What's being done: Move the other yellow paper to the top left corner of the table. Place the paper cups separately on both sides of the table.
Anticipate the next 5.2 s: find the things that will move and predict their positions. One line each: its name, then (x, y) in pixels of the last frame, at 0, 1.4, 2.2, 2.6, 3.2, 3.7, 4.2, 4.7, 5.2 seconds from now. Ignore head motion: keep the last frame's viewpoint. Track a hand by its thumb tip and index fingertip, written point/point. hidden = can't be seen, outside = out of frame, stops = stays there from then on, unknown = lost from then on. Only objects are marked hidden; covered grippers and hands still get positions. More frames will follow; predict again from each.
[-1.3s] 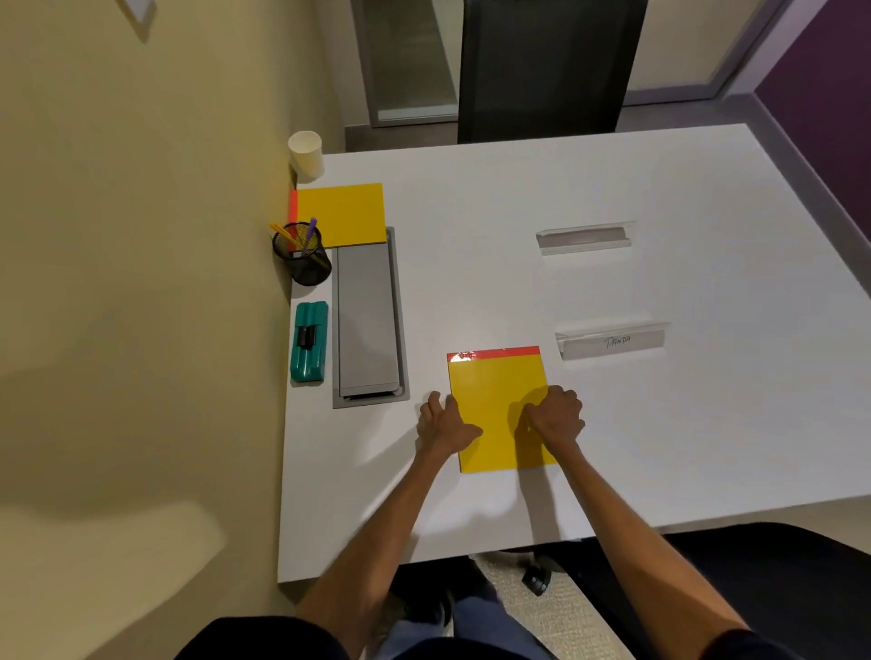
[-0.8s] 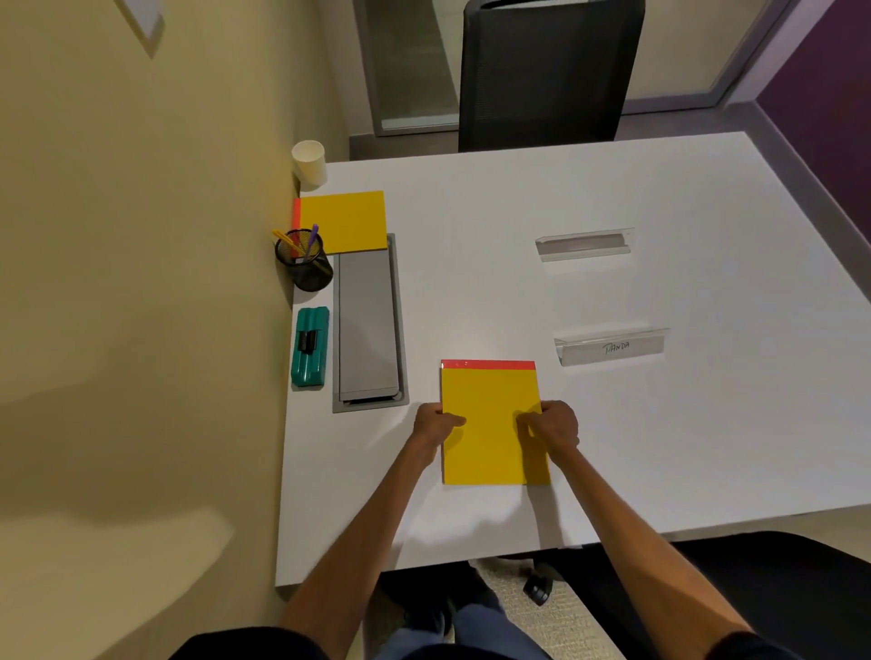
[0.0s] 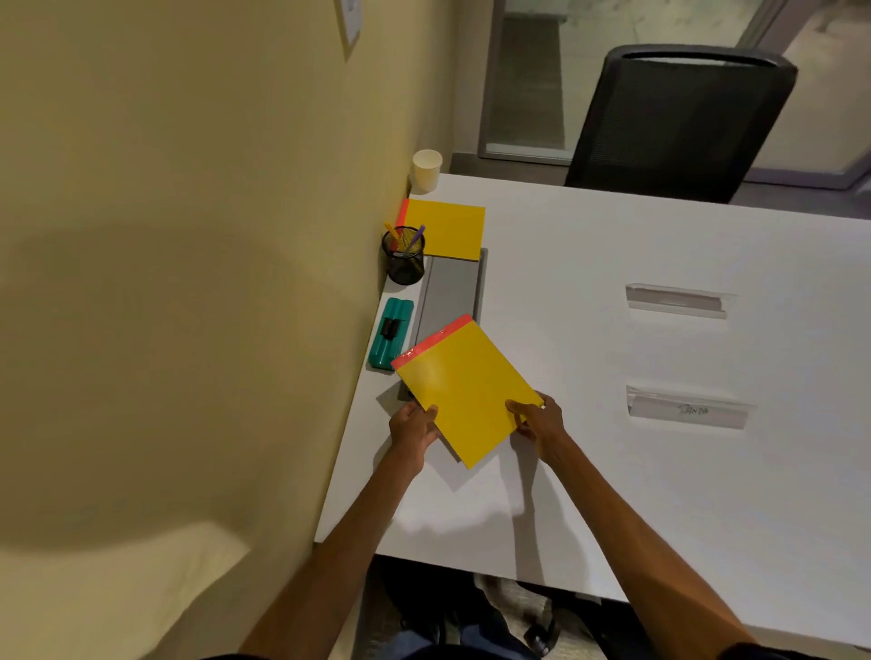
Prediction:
yellow notepad with red binding: (467, 388) (401, 443) (394, 441) (396, 442) (400, 436) (400, 436) (400, 436) (400, 436) hidden
left hand: (440, 414)/(437, 401) (409, 478)/(373, 427) (402, 477)/(366, 427) (407, 453)/(379, 414) (437, 436)/(433, 405) (511, 441)/(509, 406) (743, 543)/(733, 489) outside outside
right hand: (509, 407)/(520, 401) (426, 447)/(447, 397) (416, 451)/(432, 400) (432, 421)/(450, 390) (496, 427)/(516, 404) (590, 456)/(618, 437) (866, 580)/outside outside outside

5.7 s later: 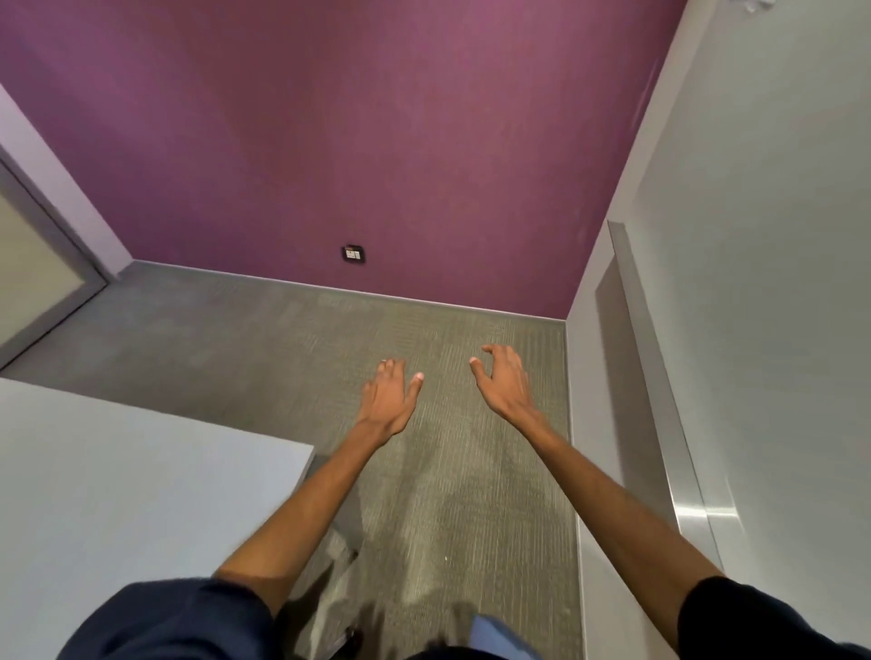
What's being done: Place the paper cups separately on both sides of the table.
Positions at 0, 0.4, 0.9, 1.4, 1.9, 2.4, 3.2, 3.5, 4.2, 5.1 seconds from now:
left hand: (417, 375)/(402, 363) (414, 317)/(398, 312) (397, 254)/(378, 245) (342, 221)/(321, 217) (268, 205)/(248, 207) (203, 204)/(182, 210) (99, 202)/(75, 212) (33, 200)/(7, 211) outside outside
right hand: (475, 359)/(484, 349) (455, 301)/(463, 297) (425, 237)/(429, 237) (365, 208)/(369, 207) (288, 190)/(291, 189) (215, 182)/(217, 181) (114, 180)/(117, 185) (47, 179)/(51, 185) outside outside

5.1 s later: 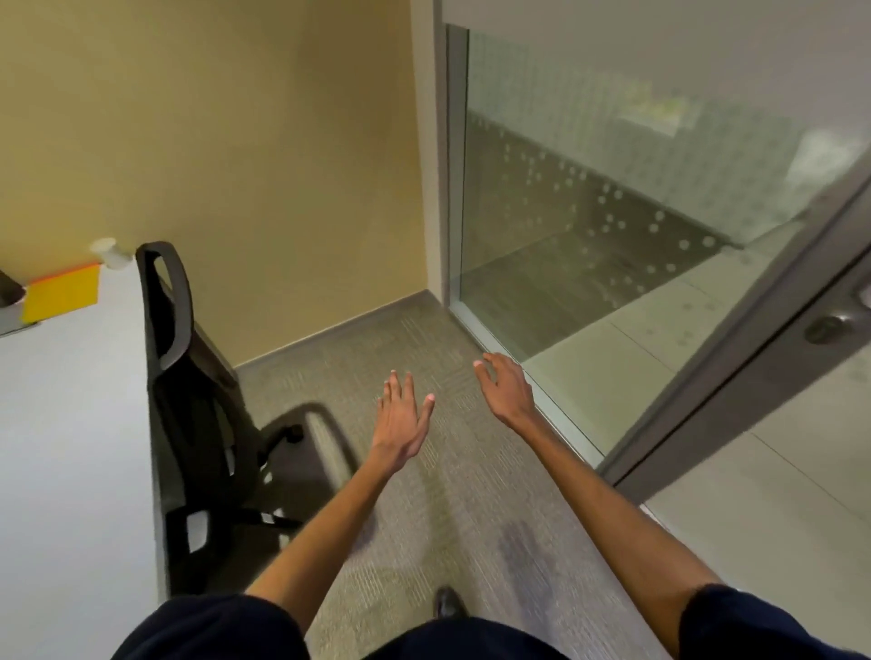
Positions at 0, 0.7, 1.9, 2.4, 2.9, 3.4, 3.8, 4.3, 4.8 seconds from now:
left hand: (431, 396)/(405, 373) (392, 282)/(368, 275) (262, 218)/(238, 224) (230, 213)/(208, 223) (202, 205)/(183, 220) (149, 219)/(126, 228) (115, 244)/(95, 251) (122, 247)/(90, 258) (109, 240)/(78, 253)
right hand: (478, 363)/(484, 355) (424, 255)/(430, 253) (285, 202)/(292, 202) (252, 198)/(259, 196) (212, 195)/(214, 195) (162, 201)/(155, 200) (120, 222)/(108, 216) (110, 244)/(74, 236) (91, 244)/(66, 238)

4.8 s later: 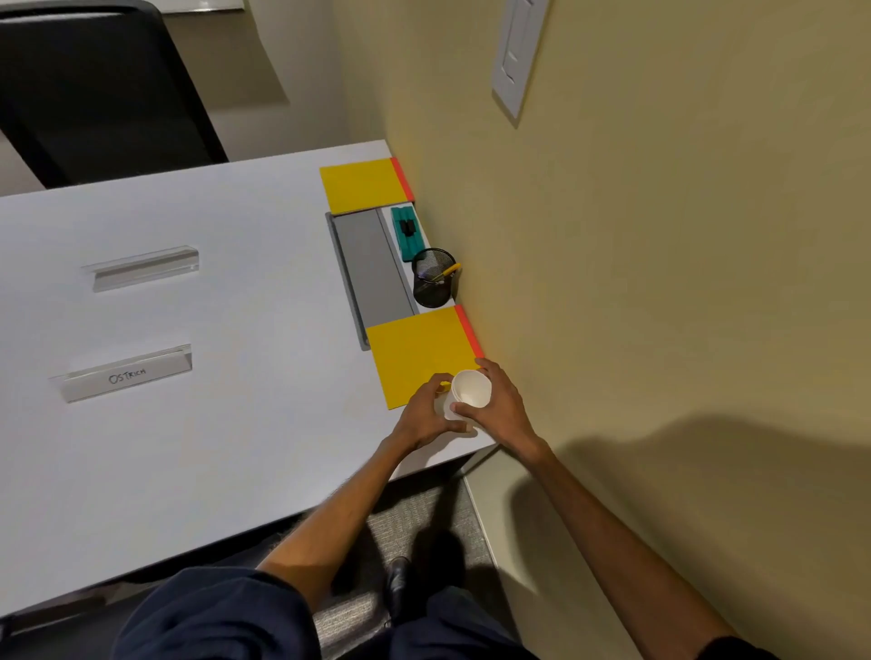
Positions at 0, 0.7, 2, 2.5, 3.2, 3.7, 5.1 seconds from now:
white paper cup: (471, 389) (363, 351) (10, 464) outside outside outside outside
white paper cup: (468, 396) (356, 368) outside outside outside outside outside
left hand: (472, 430)/(451, 382) (374, 383)/(336, 354) outside outside outside outside outside
right hand: (452, 409)/(477, 361) (347, 376)/(369, 323) outside/(33, 415) outside outside outside outside

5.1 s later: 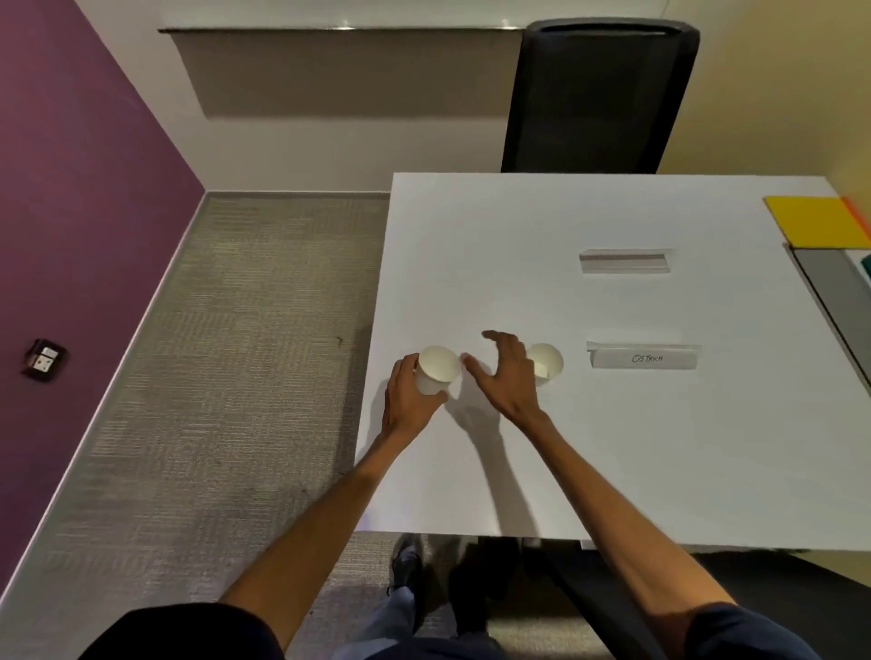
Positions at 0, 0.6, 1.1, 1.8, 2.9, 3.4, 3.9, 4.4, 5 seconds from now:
white paper cup: (435, 370) (379, 399) (259, 445) (91, 446) (80, 253) (176, 164) (244, 79) (336, 44) (460, 38)
left hand: (448, 396)/(422, 357) (400, 427)/(360, 393) (258, 493)/(212, 472) (129, 473)/(82, 457) (97, 282)/(72, 265) (181, 189)/(171, 173) (242, 100)/(241, 85) (327, 64)/(331, 50) (443, 53)/(455, 43)
right hand: (467, 356)/(487, 336) (371, 417)/(384, 370) (251, 468)/(260, 407) (79, 466)/(83, 420) (63, 260)/(84, 240) (163, 166)/(186, 156) (232, 81)/(255, 72) (326, 43)/(347, 39) (449, 35)/(471, 37)

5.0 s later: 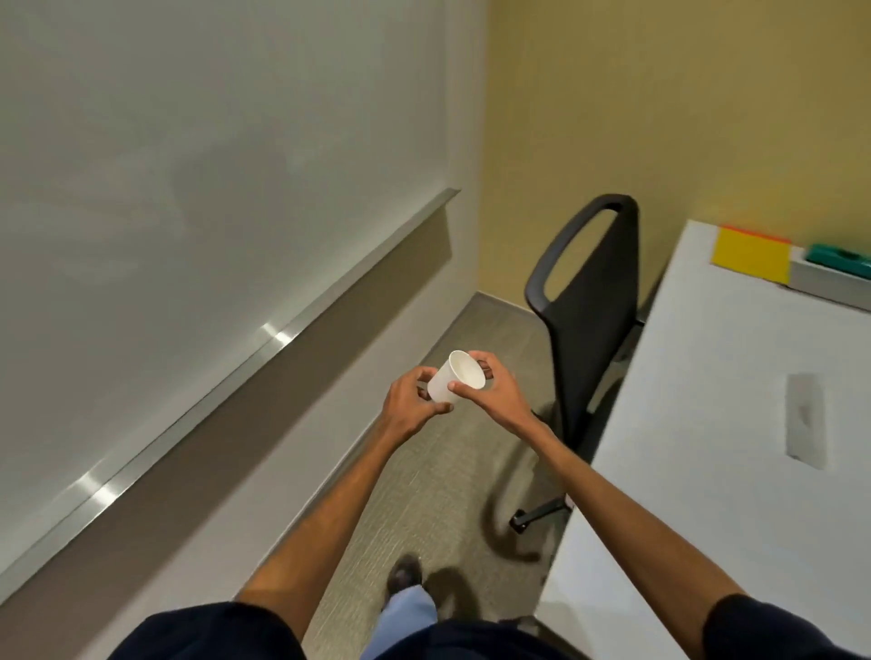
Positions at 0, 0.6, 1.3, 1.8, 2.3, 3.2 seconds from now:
white paper cup: (457, 376) (542, 384) (652, 446) (766, 484) (842, 488) (831, 487)
left hand: (452, 411)/(438, 381) (539, 420)/(547, 390) (631, 468)/(648, 441) (714, 485)/(722, 464) (774, 463)/(780, 457) (790, 450)/(810, 445)
right hand: (450, 388)/(465, 362) (526, 391)/(549, 363) (628, 440)/(681, 435) (732, 471)/(808, 490) (811, 476)/outside (790, 469)/outside

